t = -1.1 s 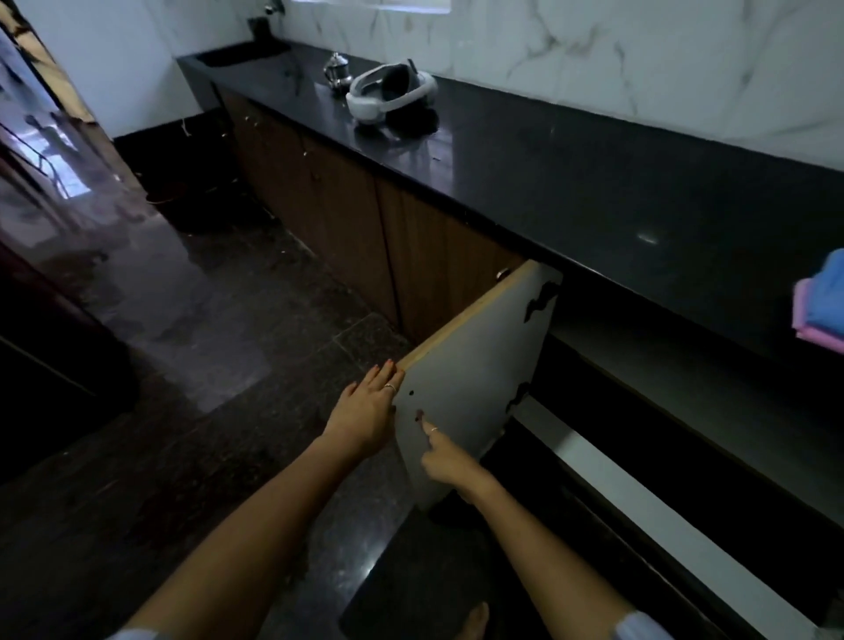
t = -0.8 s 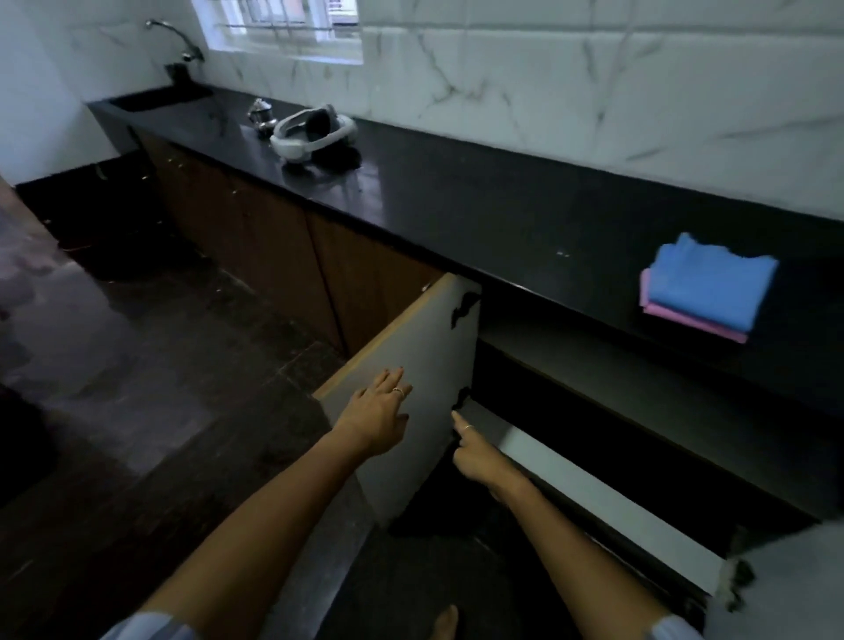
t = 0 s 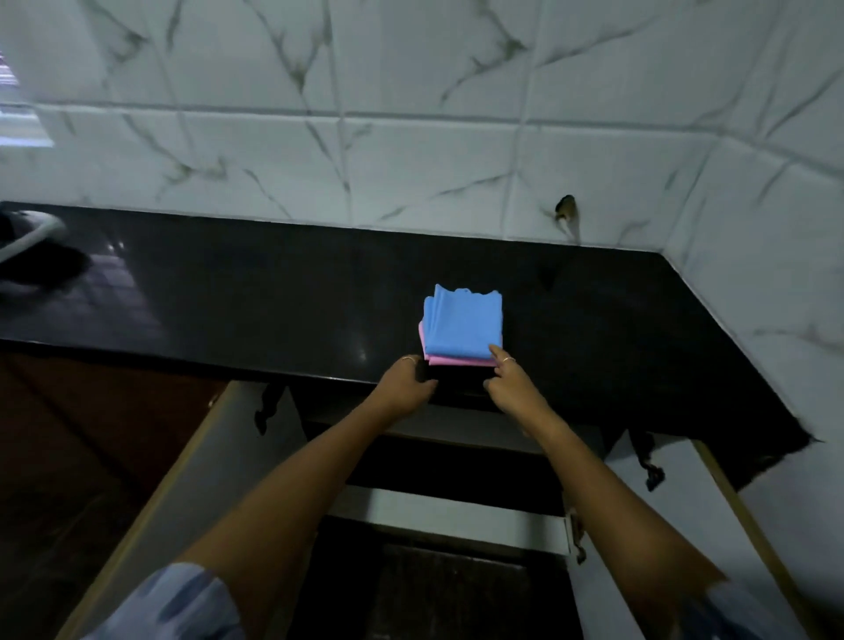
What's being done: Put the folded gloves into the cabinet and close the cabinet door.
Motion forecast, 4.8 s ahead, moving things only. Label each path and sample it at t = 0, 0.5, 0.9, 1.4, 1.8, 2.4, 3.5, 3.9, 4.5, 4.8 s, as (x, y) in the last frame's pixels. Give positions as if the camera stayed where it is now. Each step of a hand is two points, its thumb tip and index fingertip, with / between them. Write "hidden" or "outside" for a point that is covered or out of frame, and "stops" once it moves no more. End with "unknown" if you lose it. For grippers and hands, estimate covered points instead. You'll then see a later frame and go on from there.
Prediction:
stack of folded blue and pink gloves: (463, 326) (468, 332) (473, 342) (463, 359) (427, 471) (432, 516) (448, 405) (447, 419) stops
left hand: (435, 381)/(423, 360) (432, 322)/(411, 342) (458, 319)/(437, 331) (445, 339)/(442, 349) (411, 456)/(410, 442) (416, 499)/(418, 490) (434, 394)/(434, 398) (427, 397)/(420, 402) (336, 458)/(339, 440) (150, 495)/(202, 479)
right hand: (488, 385)/(491, 342) (493, 325)/(502, 339) (483, 303)/(491, 325) (467, 339)/(468, 343) (452, 457)/(445, 441) (450, 508)/(444, 497) (462, 399)/(459, 401) (467, 407)/(464, 417) (337, 513)/(329, 509) (213, 564)/(219, 555)

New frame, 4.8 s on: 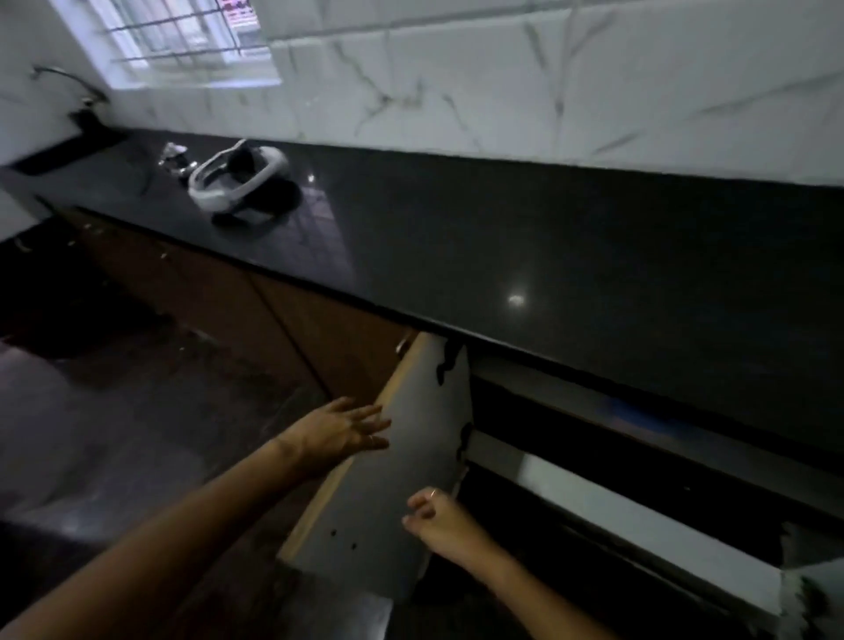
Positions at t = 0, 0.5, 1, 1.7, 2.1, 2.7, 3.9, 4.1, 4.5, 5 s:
brown cabinet door with white inner face: (393, 468) (393, 468) (477, 463) (530, 432) (512, 428) stops
brown cabinet door with white inner face: (815, 604) (815, 604) (815, 604) (815, 604) (815, 604) (815, 604) outside outside outside (820, 546)
left hand: (357, 440)/(399, 434) (350, 465)/(385, 438) (496, 490)/(536, 457) (596, 408)/(645, 355) (640, 442)/(674, 387) outside outside outside/(770, 534) (731, 520)/(727, 402) (710, 435)/(722, 342)
right hand: (405, 520)/(407, 510) (334, 604)/(359, 520) (489, 588)/(516, 548) (651, 445)/(655, 440) (682, 467)/(690, 457) outside outside outside (731, 535)/(730, 529) (716, 464)/(709, 465)

